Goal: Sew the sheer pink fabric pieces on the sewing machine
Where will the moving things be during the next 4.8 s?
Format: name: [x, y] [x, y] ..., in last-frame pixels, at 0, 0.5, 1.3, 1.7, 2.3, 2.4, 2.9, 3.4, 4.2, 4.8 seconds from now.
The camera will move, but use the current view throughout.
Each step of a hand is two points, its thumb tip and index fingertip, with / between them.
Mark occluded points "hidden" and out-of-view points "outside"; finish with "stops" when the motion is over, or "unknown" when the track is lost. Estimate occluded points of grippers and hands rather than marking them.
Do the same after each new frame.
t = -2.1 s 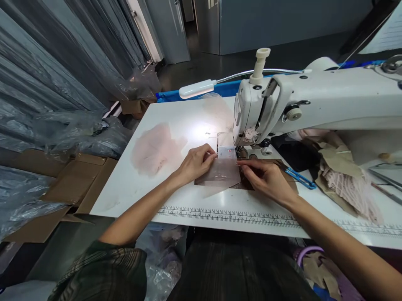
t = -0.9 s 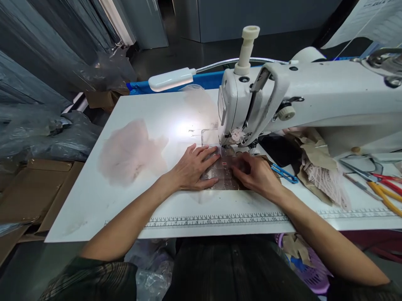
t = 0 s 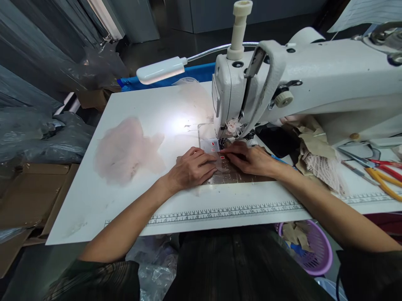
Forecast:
left hand: [216, 170]/[215, 168] [215, 171]/[214, 172] [215, 171]/[214, 171] [215, 173]/[216, 171] [212, 164]/[216, 153] [212, 164]/[217, 153] [216, 166]/[218, 153] [216, 159]/[219, 147] [219, 160]/[220, 148] [217, 163]/[220, 156]
right hand: [229, 157]/[220, 153] [225, 163]/[216, 153] [229, 163]/[217, 155] [231, 171]/[218, 166] [231, 171]/[218, 167] [231, 171]/[218, 168] [231, 170]/[218, 166] [230, 166]/[220, 160] stops

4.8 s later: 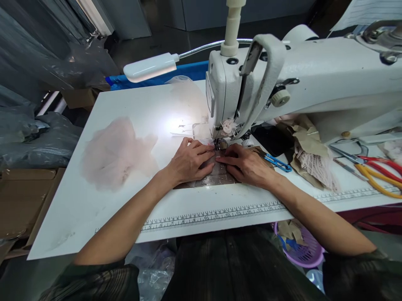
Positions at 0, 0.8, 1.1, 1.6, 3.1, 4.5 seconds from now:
sheer pink fabric piece: [212, 159] [213, 156] [211, 152] [208, 145] [205, 141] [200, 135]
right hand: [227, 166]/[216, 161] [227, 166]/[216, 160] [227, 165]/[216, 161] [227, 162]/[218, 152] stops

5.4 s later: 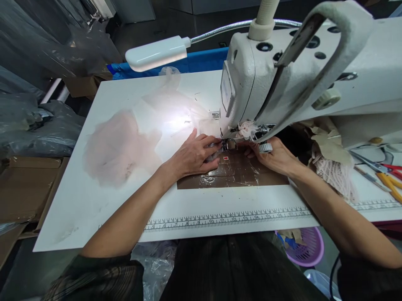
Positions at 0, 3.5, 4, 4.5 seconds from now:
sheer pink fabric piece: [204, 130] hidden [191, 134] [190, 121]
left hand: [219, 159]/[222, 150] [200, 127]/[199, 121] [172, 111]/[170, 116] [186, 100]/[188, 105]

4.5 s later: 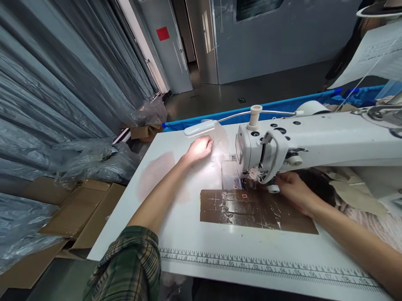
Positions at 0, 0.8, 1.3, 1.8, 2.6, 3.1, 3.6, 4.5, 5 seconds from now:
sheer pink fabric piece: hidden [175, 186] [184, 195] [231, 223] [235, 228] [254, 271] [255, 221] [232, 214] [212, 209]
left hand: [213, 145]/[214, 148] [170, 187]/[170, 178] [188, 195]/[190, 195] [221, 202]/[225, 195] [230, 211]/[226, 207] [261, 264]/[252, 241] [226, 221]/[241, 226] [210, 170]/[225, 190] [219, 185]/[216, 175]
right hand: [261, 178]/[259, 177] [268, 194]/[265, 192] [267, 192]/[261, 190] [265, 192]/[258, 191] [242, 231]/[238, 207] [250, 266]/[234, 226] unknown

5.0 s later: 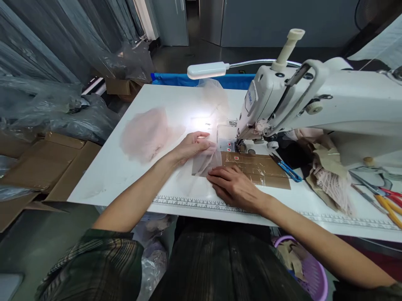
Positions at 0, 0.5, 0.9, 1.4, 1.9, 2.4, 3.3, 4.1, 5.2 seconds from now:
sheer pink fabric piece: [204, 166] [215, 172] [223, 163] [227, 162] stops
left hand: [213, 145]/[210, 137] [227, 156]/[227, 150] [229, 166]/[228, 156] [229, 171]/[228, 170] [226, 172]/[230, 172] [227, 173]/[233, 173] [230, 176]/[232, 175] [230, 180]/[229, 160] [231, 169]/[230, 155]
right hand: [218, 187]/[209, 182] [232, 185]/[226, 184] [238, 177]/[229, 173] [254, 168]/[244, 169] [242, 188]/[231, 187] [242, 166]/[231, 159] [245, 167]/[232, 160] [245, 172]/[232, 168] [244, 172]/[231, 168]

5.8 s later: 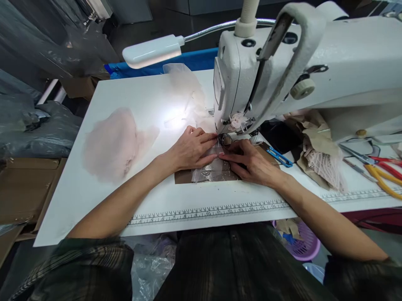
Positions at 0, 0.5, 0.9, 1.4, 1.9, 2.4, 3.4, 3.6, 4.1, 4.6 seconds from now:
sheer pink fabric piece: [210, 162] [210, 161] [211, 161] [212, 157] [211, 153] [211, 150] [207, 143] [208, 142] [208, 140] [206, 135]
left hand: [216, 157]/[218, 144] [216, 156]/[218, 143] [215, 157]/[217, 142] [214, 173]/[214, 174] [214, 174]/[216, 173] [215, 181]/[216, 175] [213, 174]/[217, 163] [216, 173]/[217, 161] [217, 168]/[218, 152] [215, 167]/[218, 145]
right hand: [230, 165]/[219, 159] [230, 164]/[218, 158] [230, 164]/[218, 158] [230, 163]/[219, 158] [231, 161]/[219, 157] [231, 163]/[219, 157] [227, 160]/[219, 150] [227, 159]/[218, 149] [228, 158]/[219, 150] [233, 153]/[224, 146]

